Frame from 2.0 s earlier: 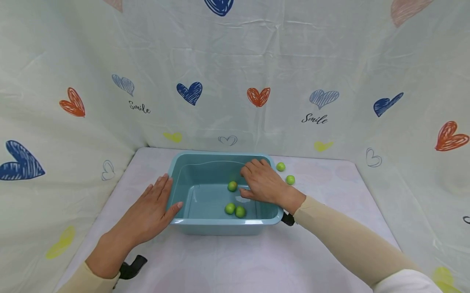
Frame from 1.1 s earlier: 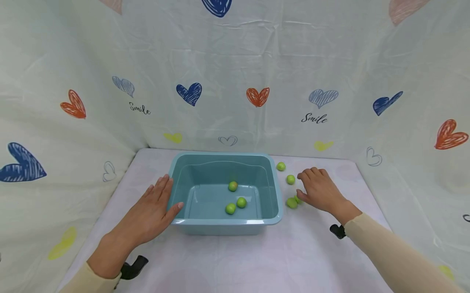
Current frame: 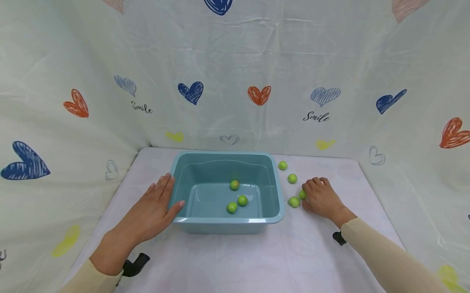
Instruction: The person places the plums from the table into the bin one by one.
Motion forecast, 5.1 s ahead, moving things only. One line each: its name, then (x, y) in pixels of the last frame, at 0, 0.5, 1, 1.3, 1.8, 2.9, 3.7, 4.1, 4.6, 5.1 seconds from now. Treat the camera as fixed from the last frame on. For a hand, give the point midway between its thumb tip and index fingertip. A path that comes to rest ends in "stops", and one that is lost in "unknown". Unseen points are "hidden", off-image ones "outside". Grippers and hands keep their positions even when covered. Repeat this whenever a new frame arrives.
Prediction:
green plum: (303, 195) (304, 163) (244, 163) (224, 166) (209, 183) (210, 187) (201, 205) stops
right hand: (304, 196) (306, 166) (246, 163) (225, 168) (210, 184) (212, 189) (211, 189) (220, 168) (268, 150) (299, 186)

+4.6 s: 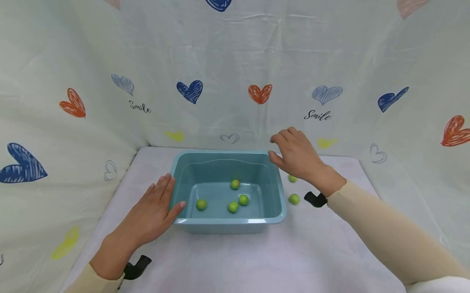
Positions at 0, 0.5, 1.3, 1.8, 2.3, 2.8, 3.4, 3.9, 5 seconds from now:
green plum: (294, 199) (294, 199) (295, 200) (300, 192) (304, 191) (305, 179) (276, 145) (237, 139) (211, 181)
right hand: (269, 149) (300, 185) (296, 202) (300, 194) (306, 193) (306, 180) (276, 145) (237, 139) (210, 182)

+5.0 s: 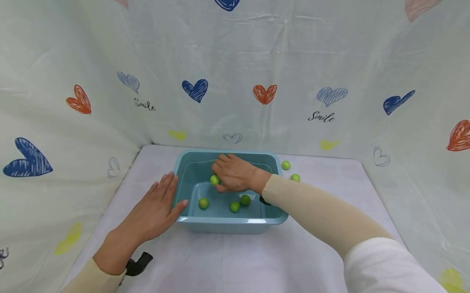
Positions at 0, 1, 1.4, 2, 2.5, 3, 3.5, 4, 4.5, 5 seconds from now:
green plum: (215, 180) (216, 184) (216, 185) (219, 199) stops
right hand: (214, 181) (215, 185) (215, 186) (217, 187) (229, 160) (278, 143) (297, 164) (297, 177) stops

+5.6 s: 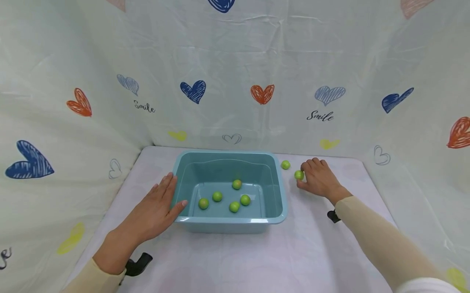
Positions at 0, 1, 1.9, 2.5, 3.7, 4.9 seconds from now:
green plum: (299, 175) (295, 166) (243, 142) (216, 165) (219, 176) (229, 192)
right hand: (301, 177) (297, 167) (244, 143) (216, 166) (218, 178) (219, 178)

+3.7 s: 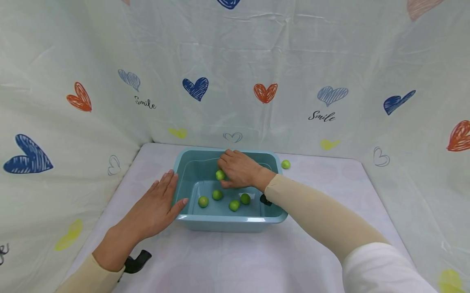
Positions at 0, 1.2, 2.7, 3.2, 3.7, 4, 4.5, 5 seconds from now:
green plum: (220, 175) (230, 191) hidden hidden hidden hidden hidden hidden
green plum: (286, 164) (286, 164) (286, 164) (286, 164) (286, 165) (288, 167) (296, 166) (300, 163)
right hand: (220, 177) (220, 176) (293, 161) (289, 165) (288, 167) (290, 168) (296, 169) (300, 165)

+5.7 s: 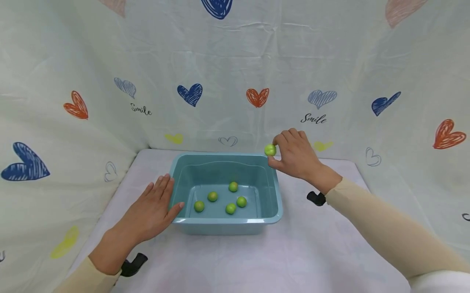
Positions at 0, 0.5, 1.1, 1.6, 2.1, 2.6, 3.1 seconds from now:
green plum: (269, 150) (222, 160) (215, 182) (217, 185) (215, 209) stops
right hand: (272, 152) (224, 161) (216, 184) (217, 187) (217, 187) (221, 177) (245, 162)

